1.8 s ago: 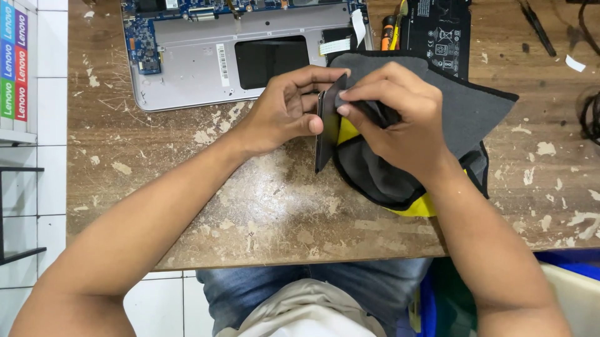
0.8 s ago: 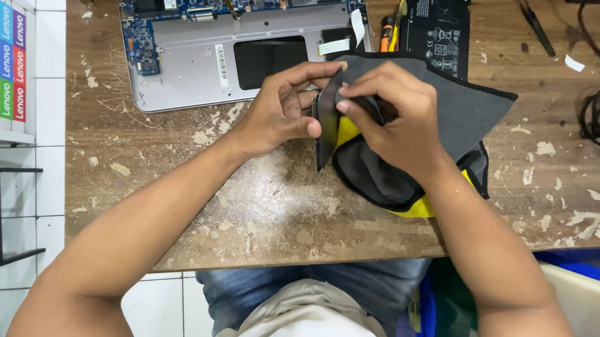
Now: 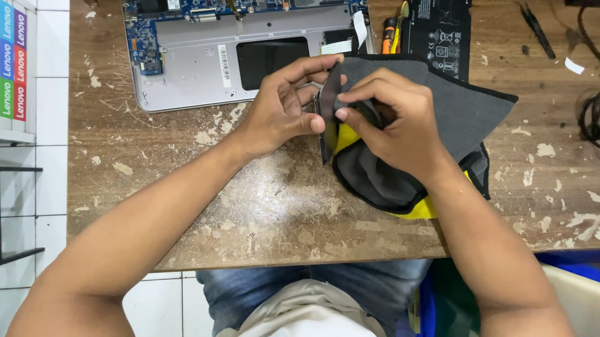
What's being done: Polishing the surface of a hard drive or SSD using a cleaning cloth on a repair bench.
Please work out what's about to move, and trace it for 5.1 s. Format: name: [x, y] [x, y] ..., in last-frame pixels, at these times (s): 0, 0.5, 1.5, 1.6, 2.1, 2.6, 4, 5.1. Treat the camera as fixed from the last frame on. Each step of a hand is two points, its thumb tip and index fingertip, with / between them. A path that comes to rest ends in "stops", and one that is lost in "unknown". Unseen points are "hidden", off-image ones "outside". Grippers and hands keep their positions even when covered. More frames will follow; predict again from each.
thin silver rectangular touchpad panel: [330, 112] [333, 111] [331, 113] [328, 104] [329, 109] [323, 94] [329, 109] [326, 110]
left hand: [322, 124]/[339, 61] [325, 128]/[337, 58] [327, 129]/[340, 61] [325, 123]/[335, 55] [321, 124]/[336, 56] [320, 113]/[321, 43] [323, 120]/[338, 59] [321, 119]/[339, 61]
right hand: [336, 110]/[341, 100] [336, 106]/[343, 97] [341, 100]/[346, 92] [331, 116]/[338, 106] [340, 100]/[347, 94] [323, 141]/[327, 132] [333, 112]/[339, 106] [338, 103]/[344, 98]

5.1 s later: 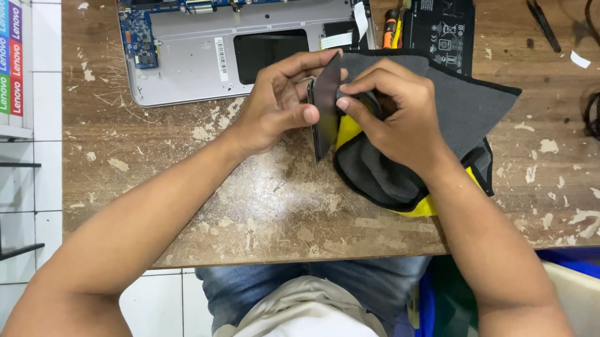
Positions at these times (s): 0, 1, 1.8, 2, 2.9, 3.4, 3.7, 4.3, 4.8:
thin silver rectangular touchpad panel: [325, 106] [318, 80] [341, 102] [342, 102] [316, 87] [330, 104] [323, 100] [314, 86] [328, 93]
left hand: [320, 114]/[339, 55] [315, 91]/[308, 27] [342, 146]/[339, 62] [344, 151]/[340, 66] [299, 85]/[317, 31] [325, 116]/[343, 60] [309, 101]/[335, 50] [302, 87]/[314, 34] [327, 116]/[326, 43]
right hand: [337, 99]/[343, 93] [323, 124]/[328, 116] [344, 116]/[351, 104] [345, 119]/[353, 108] [329, 112]/[334, 106] [326, 123]/[335, 115] [331, 111]/[338, 103] [323, 125]/[328, 117] [323, 133]/[331, 123]

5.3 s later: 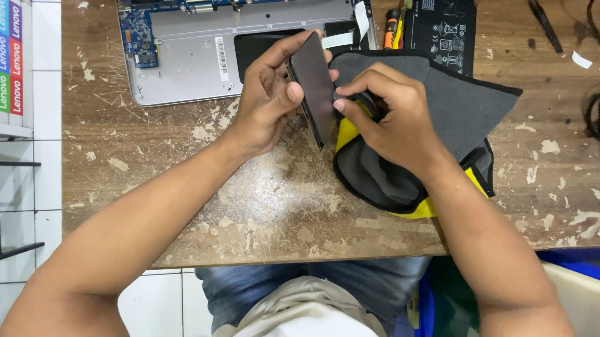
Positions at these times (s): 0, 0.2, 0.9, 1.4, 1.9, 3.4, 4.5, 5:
thin silver rectangular touchpad panel: [314, 89] [313, 80] [338, 120] [334, 119] [329, 121] [316, 125] [313, 119] [313, 114]
gray and yellow cleaning cloth: [422, 131] [419, 131] [420, 127] [419, 128] [417, 127] [411, 126] [417, 127] [417, 126]
left hand: [300, 94]/[314, 35] [306, 90]/[307, 32] [337, 144]/[349, 72] [334, 131]/[351, 80] [334, 126]/[352, 84] [335, 109]/[349, 84] [332, 104]/[349, 93] [317, 91]/[348, 89]
right hand: [335, 101]/[340, 96] [330, 111]/[331, 102] [352, 96]/[360, 85] [344, 113]/[353, 103] [348, 105]/[355, 100] [354, 94]/[354, 83] [351, 90]/[352, 83] [354, 77]/[355, 74]

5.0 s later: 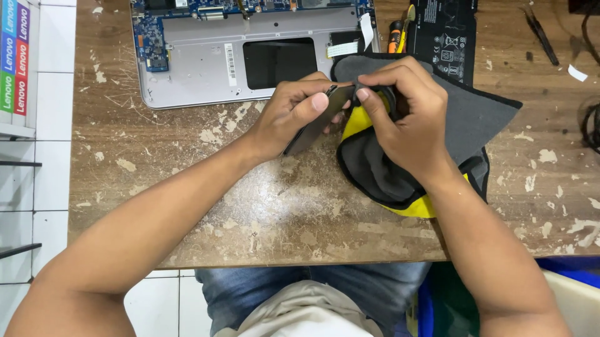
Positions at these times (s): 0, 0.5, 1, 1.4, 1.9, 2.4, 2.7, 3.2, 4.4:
thin silver rectangular touchpad panel: [321, 119] [330, 124] [326, 120] [325, 125] [326, 129] [326, 124] [326, 123] [325, 131] [323, 117]
left hand: [326, 97]/[354, 96] [339, 116]/[353, 83] [328, 108]/[354, 90] [327, 108]/[351, 108] [333, 115]/[356, 109] [334, 112]/[354, 99] [338, 108]/[355, 96] [343, 118]/[356, 109] [330, 92]/[353, 90]
right hand: [361, 85]/[362, 81] [362, 89]/[368, 78] [373, 91]/[375, 83] [372, 102]/[375, 99] [368, 105]/[372, 105] [373, 94]/[379, 83] [370, 90]/[375, 84] [362, 106]/[366, 106] [352, 97]/[366, 87]

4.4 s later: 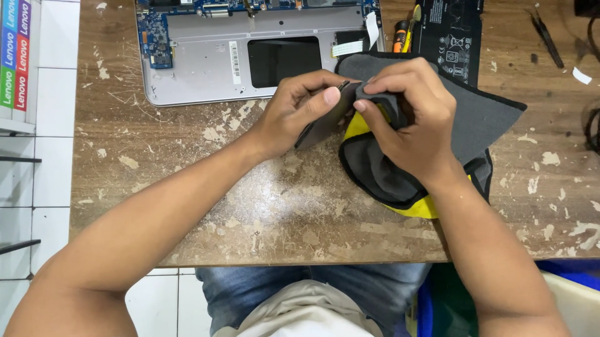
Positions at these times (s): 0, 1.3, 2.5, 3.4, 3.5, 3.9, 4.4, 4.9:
thin silver rectangular touchpad panel: [328, 116] [329, 97] [329, 97] [320, 89] [318, 89] [314, 84] [314, 74] [316, 70]
left hand: [336, 91]/[358, 90] [345, 98]/[349, 83] [331, 80]/[315, 104] [308, 61]/[313, 88] [305, 58]/[304, 91] [294, 53]/[292, 89] [292, 54]/[297, 53] [292, 55]/[300, 48]
right hand: [358, 96]/[371, 87] [355, 98]/[361, 81] [355, 101]/[365, 84] [345, 142]/[342, 125] [349, 126]/[352, 110] [343, 133]/[347, 120] [351, 118]/[348, 104] [347, 119]/[339, 104]

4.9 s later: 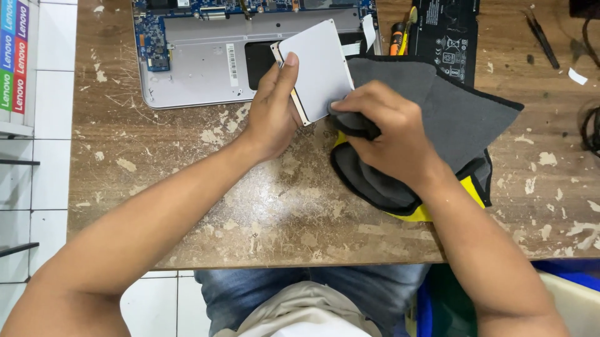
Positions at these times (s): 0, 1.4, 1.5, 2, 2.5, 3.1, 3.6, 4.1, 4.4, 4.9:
thin silver rectangular touchpad panel: [314, 72] [324, 78] [323, 77] [324, 78] [329, 79] [358, 87] [359, 93] [348, 89] [348, 92] [323, 88]
left hand: [290, 57]/[298, 50] [300, 72]/[315, 67] [301, 70]/[316, 66] [303, 72]/[318, 70] [307, 74]/[331, 84] [338, 95]/[377, 77] [333, 110]/[368, 60] [337, 92]/[359, 60] [341, 102]/[359, 85] [323, 82]/[328, 69]
right hand: [345, 120]/[337, 106] [367, 132]/[334, 125] [369, 131]/[335, 124] [374, 130]/[340, 120] [340, 125]/[332, 123] [349, 107]/[342, 108] [365, 124]/[340, 123] [343, 139]/[336, 132] [354, 106]/[350, 95] [370, 110]/[367, 93]

